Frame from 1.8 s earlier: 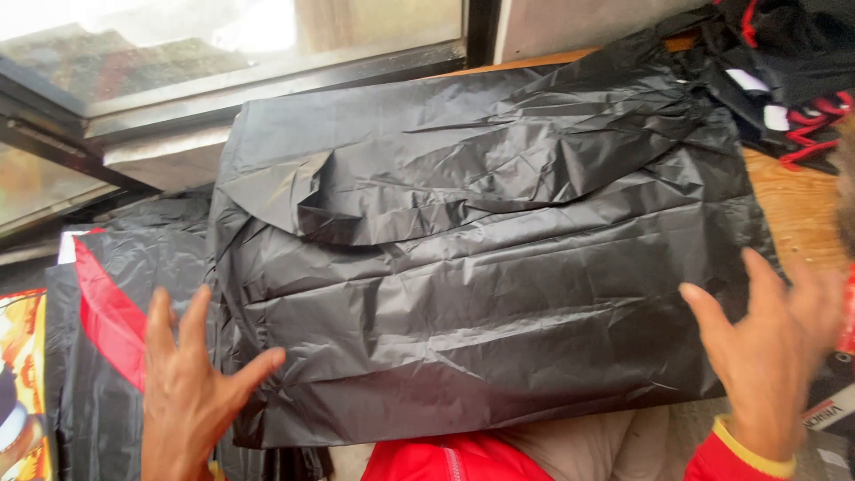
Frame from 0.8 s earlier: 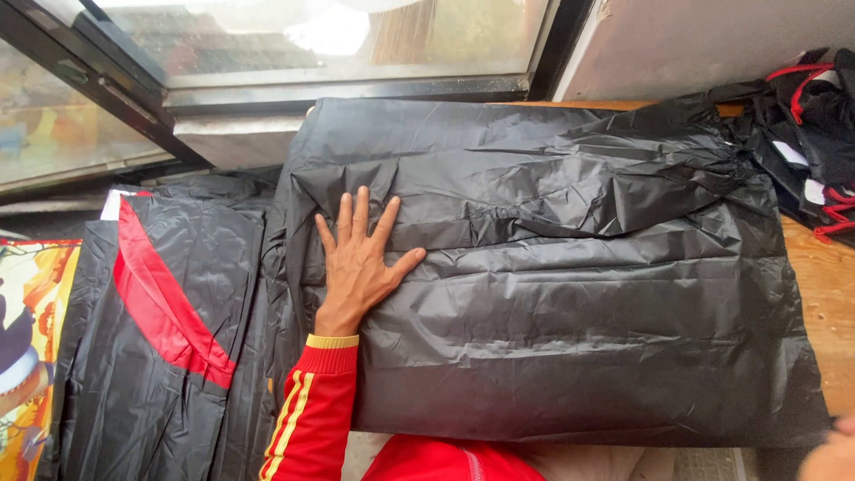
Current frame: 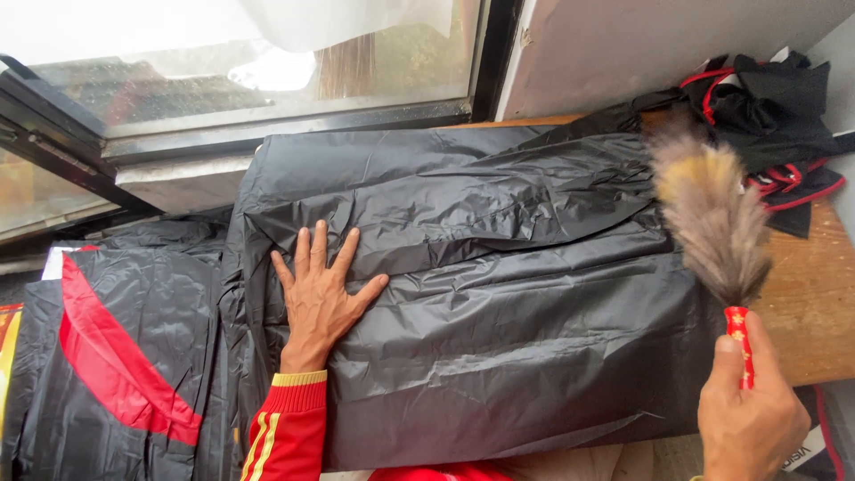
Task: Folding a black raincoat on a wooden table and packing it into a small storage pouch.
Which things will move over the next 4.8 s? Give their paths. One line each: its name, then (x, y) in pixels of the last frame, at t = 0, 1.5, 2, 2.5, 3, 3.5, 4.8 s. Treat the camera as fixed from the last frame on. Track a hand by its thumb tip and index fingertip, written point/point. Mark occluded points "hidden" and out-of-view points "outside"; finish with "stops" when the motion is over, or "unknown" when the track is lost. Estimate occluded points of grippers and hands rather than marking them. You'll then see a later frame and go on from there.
black raincoat with red stripe: (474, 287) (504, 266) (494, 288) (493, 286) (503, 287) (505, 289) (457, 304)
feather duster with red handle: (715, 234) (283, 194) (486, 216) (405, 387) (646, 335) (627, 277) (512, 346)
left hand: (384, 279)/(354, 230) (367, 268)/(352, 242) (367, 268)/(351, 231) (374, 273)/(353, 231) (367, 254)/(360, 244) (358, 220)/(353, 233) (246, 373)/(198, 330)
right hand: (732, 342)/(747, 317) (371, 266)/(359, 237) (559, 307)/(568, 276) (550, 451)/(541, 419) (703, 463)/(708, 436) (654, 389)/(664, 370) (547, 480)/(543, 459)

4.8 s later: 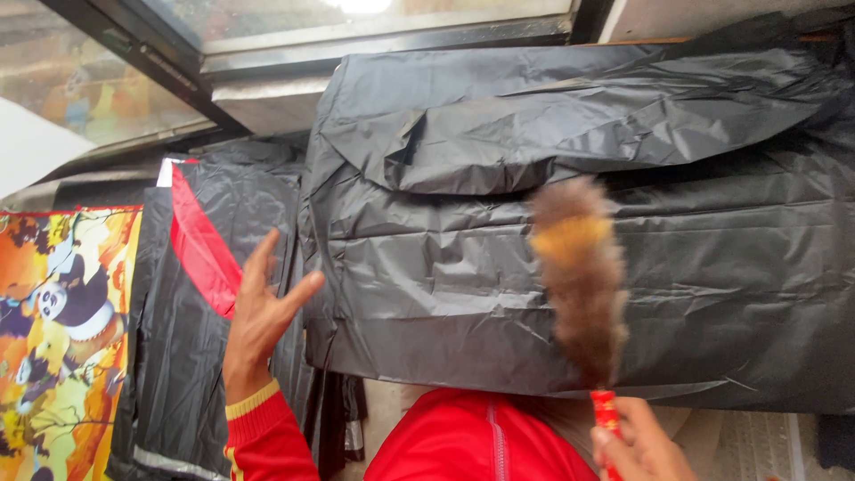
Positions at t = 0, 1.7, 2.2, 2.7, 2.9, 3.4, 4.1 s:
feather duster with red handle: (584, 294) hidden hidden outside (498, 264) (552, 267) (422, 331)
left hand: (319, 276)/(280, 232) (353, 367)/(343, 360) (351, 367)/(343, 358) (359, 382)/(361, 370) (396, 388)/(395, 370) (404, 379)/(395, 374) (396, 380)/(394, 373)

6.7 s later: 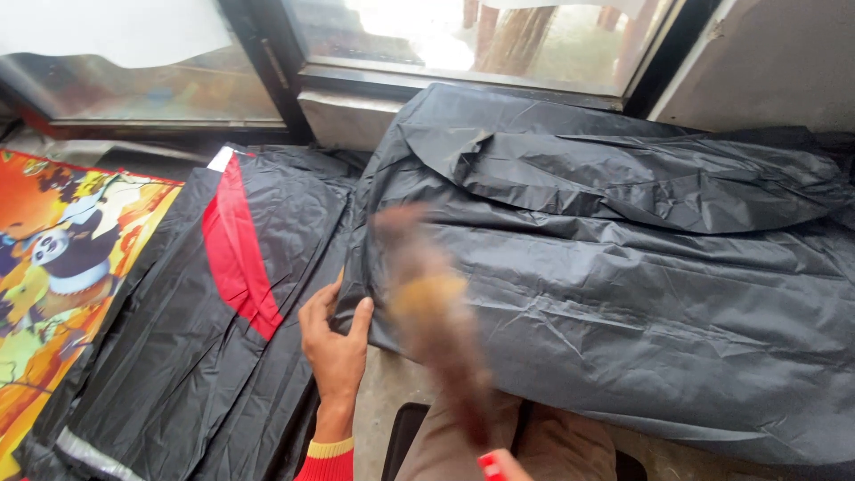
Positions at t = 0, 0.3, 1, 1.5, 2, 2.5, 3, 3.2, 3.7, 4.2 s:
black raincoat with red stripe: (615, 261) (623, 262) (625, 267) (608, 260) (638, 259) (583, 269) (575, 270) (587, 272) (583, 259) (628, 267)
feather duster with red handle: (434, 327) (444, 323) (567, 289) (542, 252) (606, 272) (725, 297) outside outside (418, 297) (618, 250)
right hand: (486, 474)/(480, 460) outside/(559, 430) (612, 431)/(630, 388) (562, 374)/(577, 327) (666, 400)/(680, 358) outside/(738, 480) outside outside (534, 408)/(531, 378) (731, 448)/(755, 400)

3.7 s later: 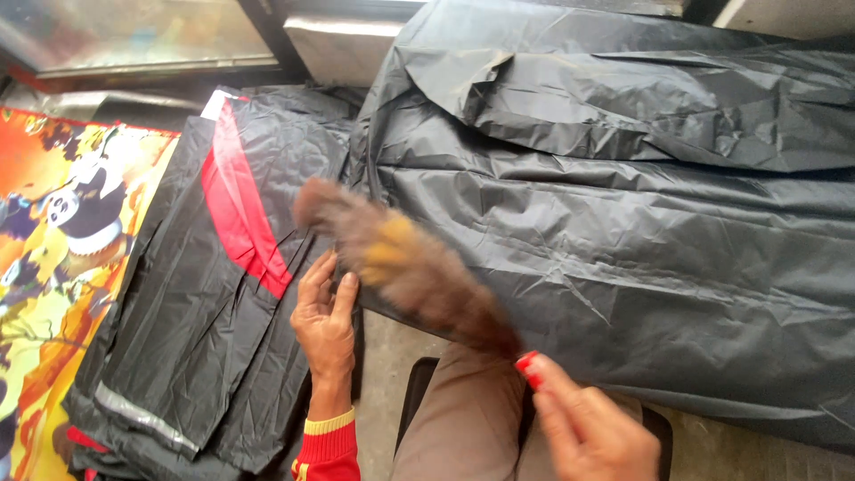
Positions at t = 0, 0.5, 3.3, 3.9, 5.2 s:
black raincoat with red stripe: (615, 214) (675, 220) (583, 278) (578, 256) (599, 279)
feather duster with red handle: (414, 274) (679, 202) outside stops
left hand: (350, 279)/(335, 261) (347, 274)/(329, 260) (301, 189)/(306, 171) (328, 157)/(325, 161) (368, 142)/(354, 156)
right hand: (550, 390)/(547, 360) (782, 438)/(819, 385) outside outside outside

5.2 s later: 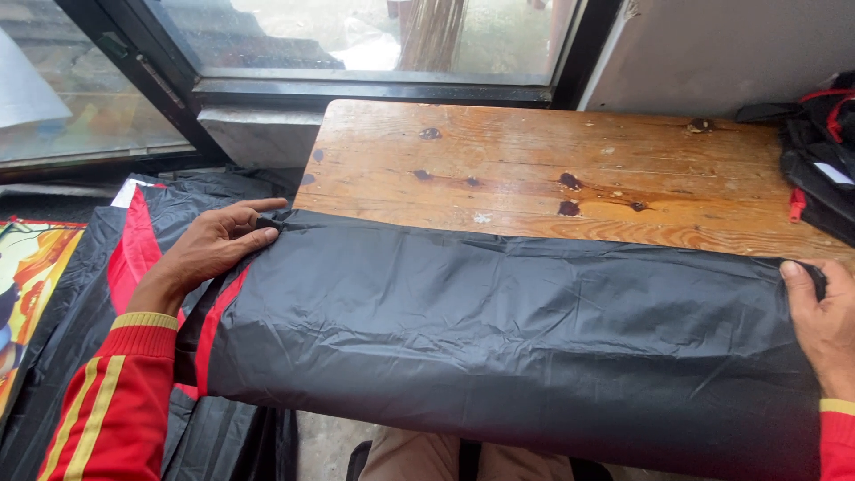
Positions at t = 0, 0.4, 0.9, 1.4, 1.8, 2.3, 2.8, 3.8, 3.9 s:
black raincoat with red stripe: (514, 341) (519, 349) (500, 342) (506, 337) (504, 344) (527, 348) (538, 301) (529, 298) (522, 298)
left hand: (274, 233)/(260, 248) (281, 225)/(275, 193) (424, 299)/(415, 240) (425, 294)/(416, 239) (418, 292)/(411, 237) (314, 238)/(271, 249) (312, 195)/(278, 205) (361, 222)/(331, 186) (346, 222)/(317, 187)
right hand: (792, 267)/(796, 269) (806, 301)/(819, 300) (817, 308)/outside (438, 318)/(479, 260) (645, 304)/(686, 263) (676, 308)/(718, 268) (688, 280)/(725, 247) (681, 272)/(720, 242) (681, 273)/(720, 243)

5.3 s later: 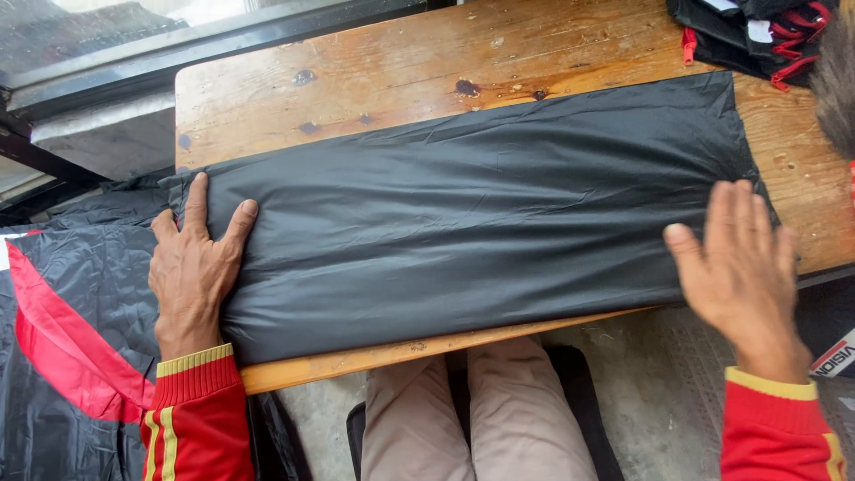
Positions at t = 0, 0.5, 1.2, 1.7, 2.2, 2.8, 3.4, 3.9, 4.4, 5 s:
black raincoat with red stripe: (474, 227) (485, 215) (447, 225) (447, 225) (447, 225) (447, 225) (447, 225) (447, 225) (447, 225) (412, 232)
feather duster with red handle: (836, 94) (688, 126) (416, 186) (682, 169) (505, 252) (631, 182) (75, 382) (338, 261) (386, 119) (531, 85)
left hand: (248, 204)/(199, 179) (248, 206)/(197, 181) (413, 302)/(374, 231) (415, 300)/(375, 229) (417, 301)/(376, 231) (476, 376)/(476, 325) (459, 358)/(467, 329) (460, 371)/(466, 326) (463, 362)/(469, 324) (475, 406)/(429, 328)

